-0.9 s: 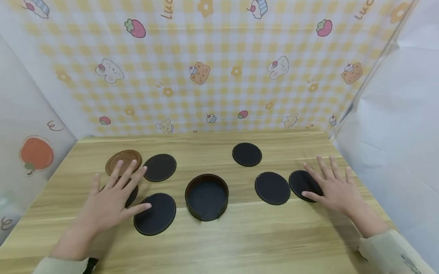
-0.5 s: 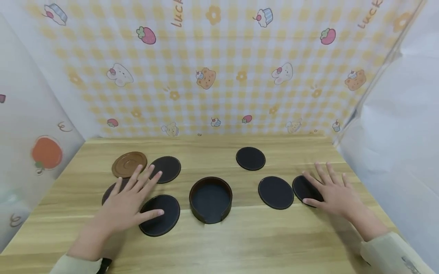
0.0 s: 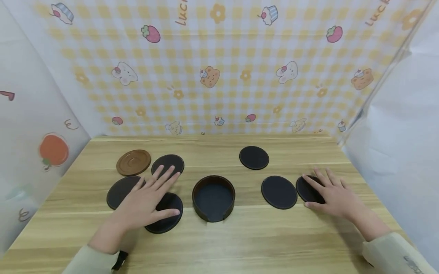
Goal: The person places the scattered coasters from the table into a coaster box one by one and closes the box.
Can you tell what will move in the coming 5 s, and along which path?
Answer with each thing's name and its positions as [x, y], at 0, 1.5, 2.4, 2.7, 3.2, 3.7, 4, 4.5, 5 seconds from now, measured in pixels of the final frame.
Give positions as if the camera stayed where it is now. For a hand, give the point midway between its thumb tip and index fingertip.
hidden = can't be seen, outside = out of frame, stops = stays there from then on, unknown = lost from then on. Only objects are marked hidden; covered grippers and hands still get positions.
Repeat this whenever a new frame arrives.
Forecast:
round black leather coaster: [313, 190] [313, 190] [315, 190] [312, 189] [304, 188] [292, 187] [283, 187] [267, 187] [249, 187]
left hand: [176, 192] [202, 193] stops
right hand: [302, 190] [302, 193] [306, 195] [303, 193] [295, 192] [283, 192] [274, 192] [258, 191] [240, 192]

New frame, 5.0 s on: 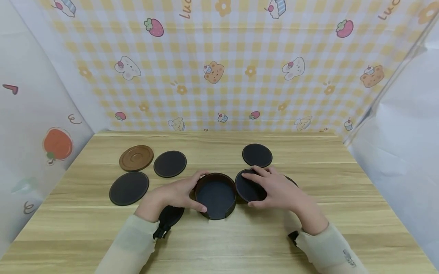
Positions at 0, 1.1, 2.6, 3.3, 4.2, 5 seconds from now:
round black leather coaster: [252, 186] [214, 192] [216, 198] stops
right hand: [243, 190] [205, 197] [216, 200] [235, 193] [274, 188] [276, 195]

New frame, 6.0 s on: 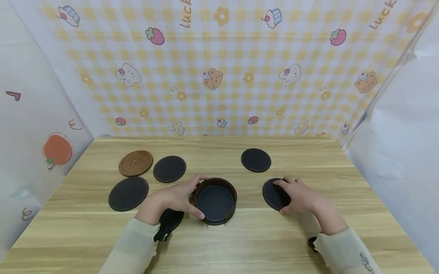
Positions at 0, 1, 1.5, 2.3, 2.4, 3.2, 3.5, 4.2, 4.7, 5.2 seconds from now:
round black leather coaster: [281, 195] [281, 194] [279, 195] [269, 196] [267, 196] [257, 196] [252, 195] [235, 196] [223, 198] [215, 197]
right hand: [275, 200] [277, 199] [274, 201] [265, 200] [264, 200] [254, 201] [249, 201] [231, 202] [220, 204] [211, 204]

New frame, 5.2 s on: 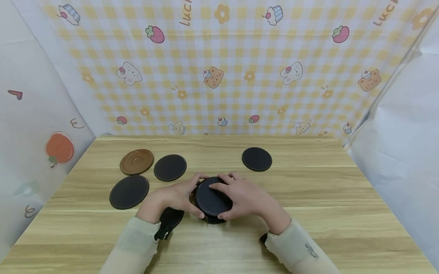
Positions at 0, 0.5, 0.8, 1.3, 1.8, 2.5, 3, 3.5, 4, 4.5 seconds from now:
right hand: [211, 203] [210, 203] [211, 204] [216, 203] [231, 192] [247, 174] [248, 166] [248, 161] stops

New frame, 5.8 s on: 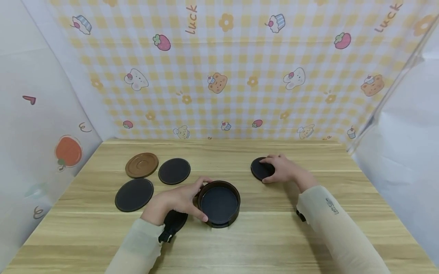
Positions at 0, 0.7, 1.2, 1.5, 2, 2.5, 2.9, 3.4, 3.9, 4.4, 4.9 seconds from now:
round black leather coaster: [265, 169] [263, 173] [254, 176] [249, 178] [237, 184] [223, 193] [217, 198] [217, 200] [218, 203] stops
right hand: [259, 172] [256, 176] [248, 181] [244, 184] [232, 191] [218, 201] [212, 205] [211, 207] [219, 202] [229, 199] [228, 198]

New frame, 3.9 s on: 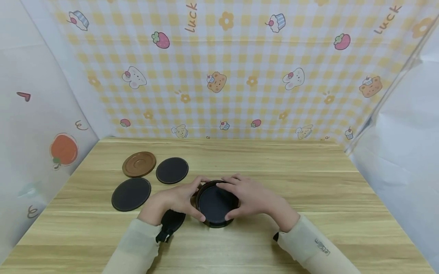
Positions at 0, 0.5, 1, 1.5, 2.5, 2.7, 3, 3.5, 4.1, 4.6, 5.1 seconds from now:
left hand: [206, 199] [206, 200] [205, 199] [206, 199] [172, 203] [168, 207] [167, 213] [165, 218] [165, 217] [168, 216] [168, 215]
right hand: [217, 203] [227, 199] stops

